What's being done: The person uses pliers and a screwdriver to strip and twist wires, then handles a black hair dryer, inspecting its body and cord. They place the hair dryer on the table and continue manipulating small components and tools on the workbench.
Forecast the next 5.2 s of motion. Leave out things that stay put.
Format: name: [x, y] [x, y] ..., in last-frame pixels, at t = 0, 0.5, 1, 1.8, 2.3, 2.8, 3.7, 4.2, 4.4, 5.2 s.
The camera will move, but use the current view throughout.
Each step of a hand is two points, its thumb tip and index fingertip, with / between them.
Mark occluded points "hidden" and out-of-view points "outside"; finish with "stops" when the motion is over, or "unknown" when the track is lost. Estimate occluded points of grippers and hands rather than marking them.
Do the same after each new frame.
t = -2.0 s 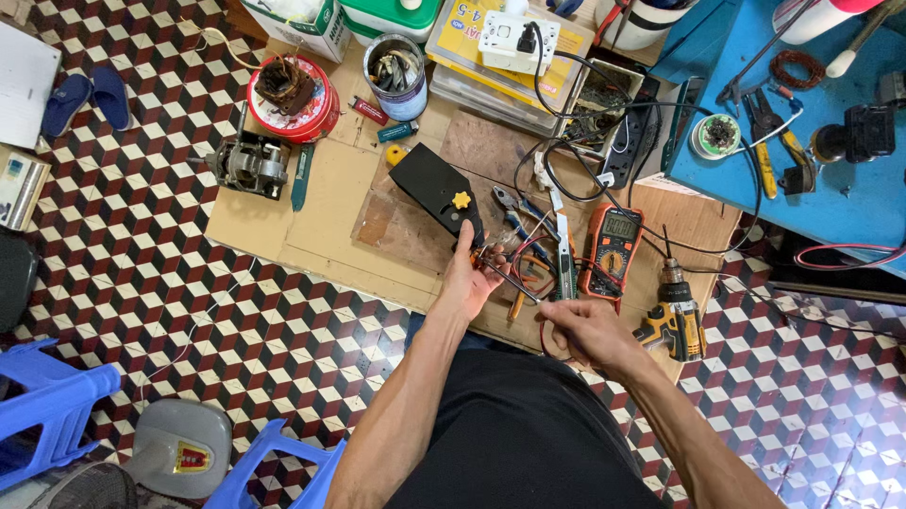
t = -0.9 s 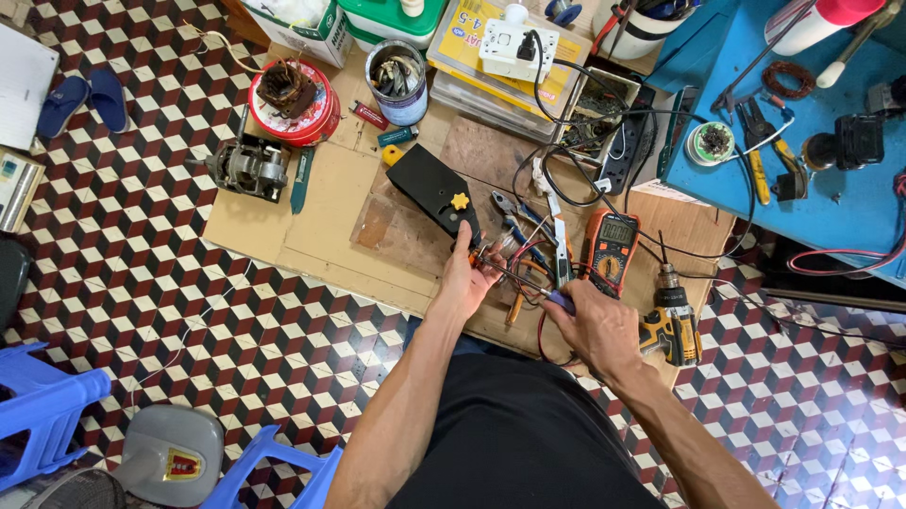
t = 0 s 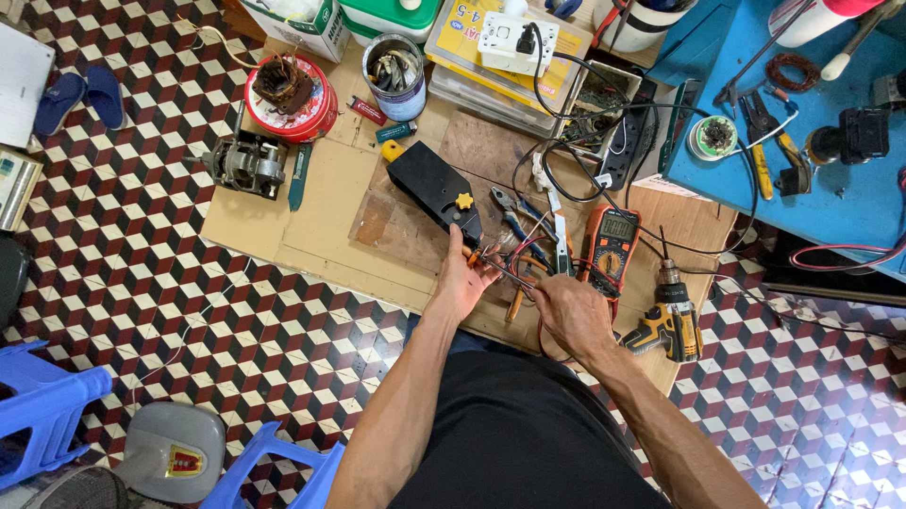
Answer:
black sander attachment with yellow knob: [435, 188] [435, 188] [435, 188] [437, 190] [437, 191] [408, 165] stops
purple-handled screwdriver: [532, 288] [537, 284] [542, 281] [537, 285] [538, 285] [524, 278] [467, 234] [479, 268] [476, 264] [491, 274]
left hand: [451, 227]/[482, 238] [460, 227]/[478, 245] [466, 232]/[486, 242] [468, 234]/[484, 244] [468, 234]/[484, 243] [439, 245]/[438, 249] [349, 152]/[350, 154] [376, 214]/[383, 225] [433, 239]/[426, 244] [443, 232]/[437, 231]
right hand: [532, 295]/[542, 296] [525, 283]/[536, 294] [527, 281]/[543, 279] [520, 282]/[538, 279] [522, 282]/[540, 286] [508, 278]/[523, 277] [458, 236]/[465, 252] [464, 228]/[466, 243] [461, 231]/[464, 240] [476, 245]/[478, 252]

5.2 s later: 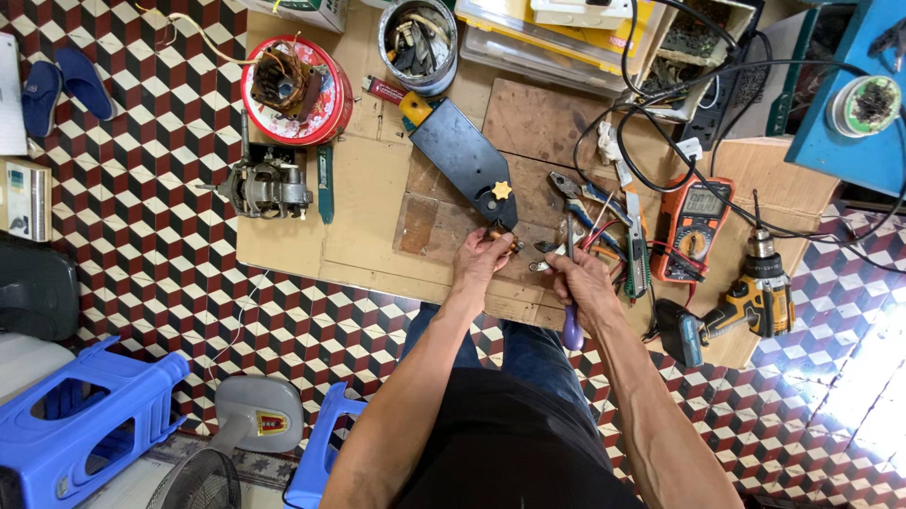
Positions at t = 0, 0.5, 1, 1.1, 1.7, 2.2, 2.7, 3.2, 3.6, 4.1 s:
purple-handled screwdriver: [571, 290] [589, 303] [597, 281] [597, 278] [622, 324] [598, 331] [530, 281] [450, 233] [457, 231] [482, 287]
small silver metal bracket: [544, 263] [564, 266] hidden hidden hidden [541, 270] [472, 250] [398, 199] [402, 195] hidden
left hand: [507, 238]/[495, 229] [512, 275]/[509, 268] [525, 266]/[516, 263] [521, 261]/[513, 259] [506, 256]/[498, 264] [512, 302]/[515, 285] [451, 264]/[460, 240] [383, 214]/[391, 187] [396, 213]/[403, 183] [198, 112]/[188, 104]
right hand: [550, 256]/[552, 263] [561, 266]/[567, 278] [574, 278]/[575, 284] [573, 281]/[576, 288] [585, 296]/[589, 296] [556, 293]/[553, 282] [484, 255]/[483, 250] [407, 207]/[411, 206] [414, 199]/[415, 195] [447, 241]/[453, 231]

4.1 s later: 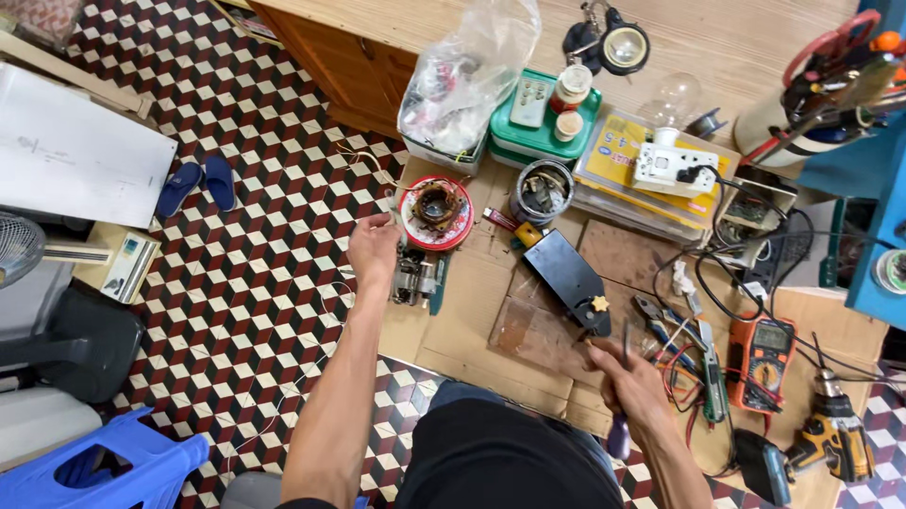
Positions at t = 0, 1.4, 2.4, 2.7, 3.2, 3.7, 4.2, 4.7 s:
black sander attachment with yellow knob: [566, 279] [566, 279] [618, 300] [556, 282] [553, 323] [610, 324] [641, 352] [639, 353]
purple-handled screwdriver: [621, 396] [634, 394] [730, 394] [678, 341] [609, 381] stops
left hand: [395, 230]/[388, 224] [412, 227]/[416, 233] [600, 318]/[628, 263] [597, 317]/[557, 262] [555, 334]/[565, 322] [600, 331]/[614, 313] [637, 354]/[626, 332] [658, 374]/[626, 340]
right hand: [596, 352]/[590, 346] [612, 363]/[610, 366] [703, 406]/[709, 386] [657, 355]/[665, 331] [597, 375]/[613, 328] [615, 396]/[668, 342] [660, 432]/[708, 369] [664, 445]/[703, 374]

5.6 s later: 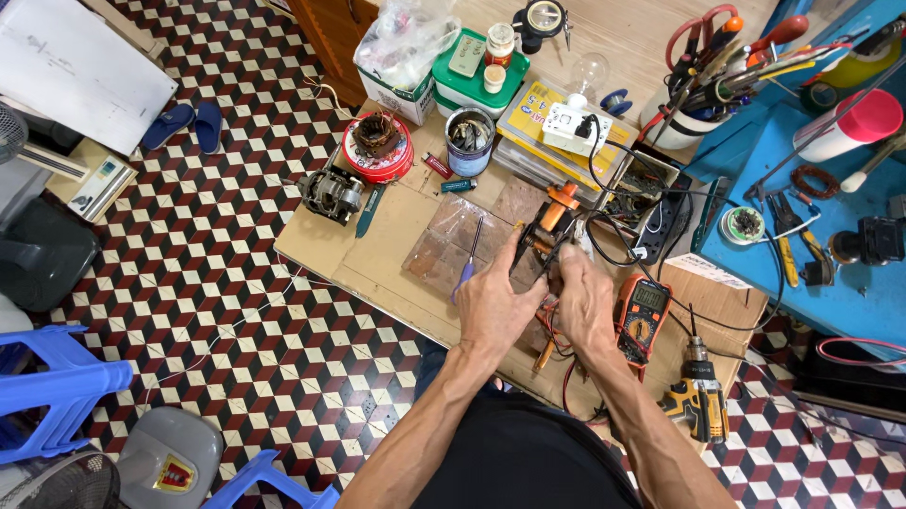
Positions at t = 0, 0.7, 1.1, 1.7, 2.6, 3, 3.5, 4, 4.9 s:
black sander attachment with yellow knob: [544, 243] [526, 263] [498, 262] [332, 427] outside outside outside outside hidden
black hair dryer with cord: hidden hidden outside outside outside outside outside outside [506, 504]
left hand: [544, 280]/[513, 228] [541, 275]/[519, 230] [506, 293]/[479, 262] [357, 461]/[311, 445] outside outside outside outside outside
right hand: [567, 248]/[561, 272] [559, 248]/[563, 255] [520, 268]/[526, 272] [357, 402]/[376, 401] outside outside outside outside outside

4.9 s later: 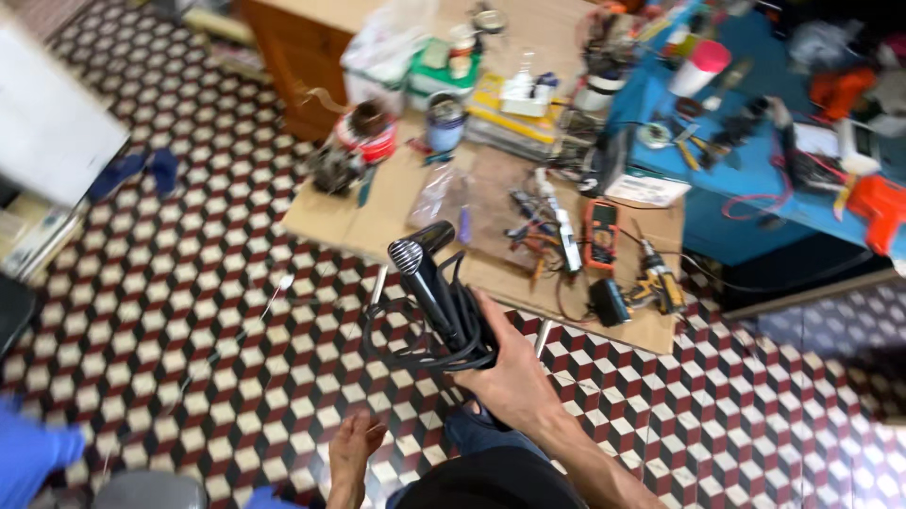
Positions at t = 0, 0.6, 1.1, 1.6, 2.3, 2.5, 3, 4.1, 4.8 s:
black hair dryer with cord: [442, 301] [742, 178] [736, 218] [801, 217] outside [865, 121] [836, 160] stops
left hand: [361, 410]/[371, 411] [508, 275]/[510, 284] [529, 231]/[529, 243] [534, 221]/[533, 230] [631, 240]/[625, 248] [624, 277]/[615, 281] [596, 304]/[587, 307] [606, 287]/[600, 291] [642, 256]/[632, 267]
right hand: [452, 370]/[472, 285] [752, 178]/[788, 130] [727, 198]/[759, 195] [784, 208]/[829, 203] outside [845, 138]/[898, 121] [820, 173]/[860, 146] [760, 198]/[766, 195] [772, 200]/[770, 196]

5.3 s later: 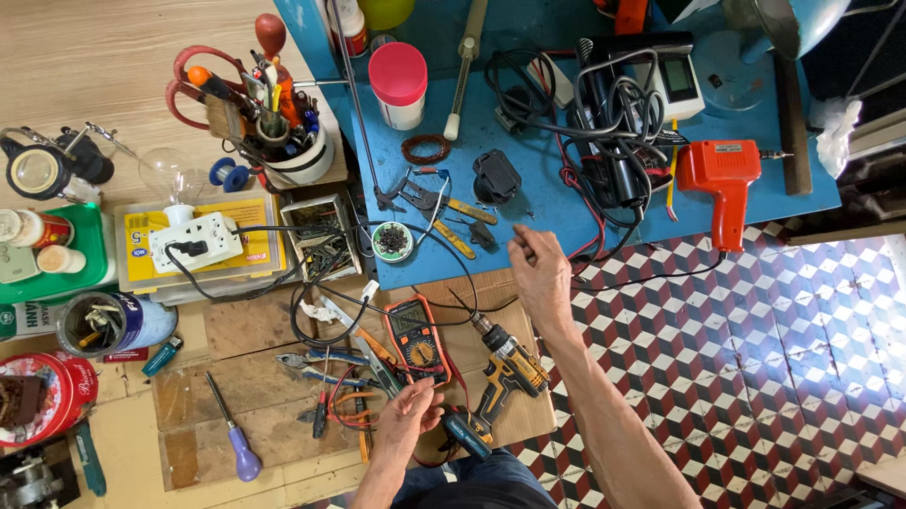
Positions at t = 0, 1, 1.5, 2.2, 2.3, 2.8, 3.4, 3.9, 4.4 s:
black plastic motor part: [495, 177] [495, 177] [513, 136] stops
left hand: [428, 389]/[432, 383] [425, 385]/[429, 379] [424, 386]/[428, 376] [444, 345]/[447, 333] [463, 324]/[468, 314] [472, 261]/[496, 258] [461, 271]/[482, 266] [446, 295]/[464, 292] [351, 494]/[364, 475]
right hand: [511, 246]/[513, 227] [475, 238]/[481, 214] [509, 190]/[507, 166] [482, 206]/[478, 196] [486, 205]/[482, 198] [515, 218]/[514, 211] [485, 221]/[487, 210] [479, 320]/[472, 308] [452, 257]/[475, 240]

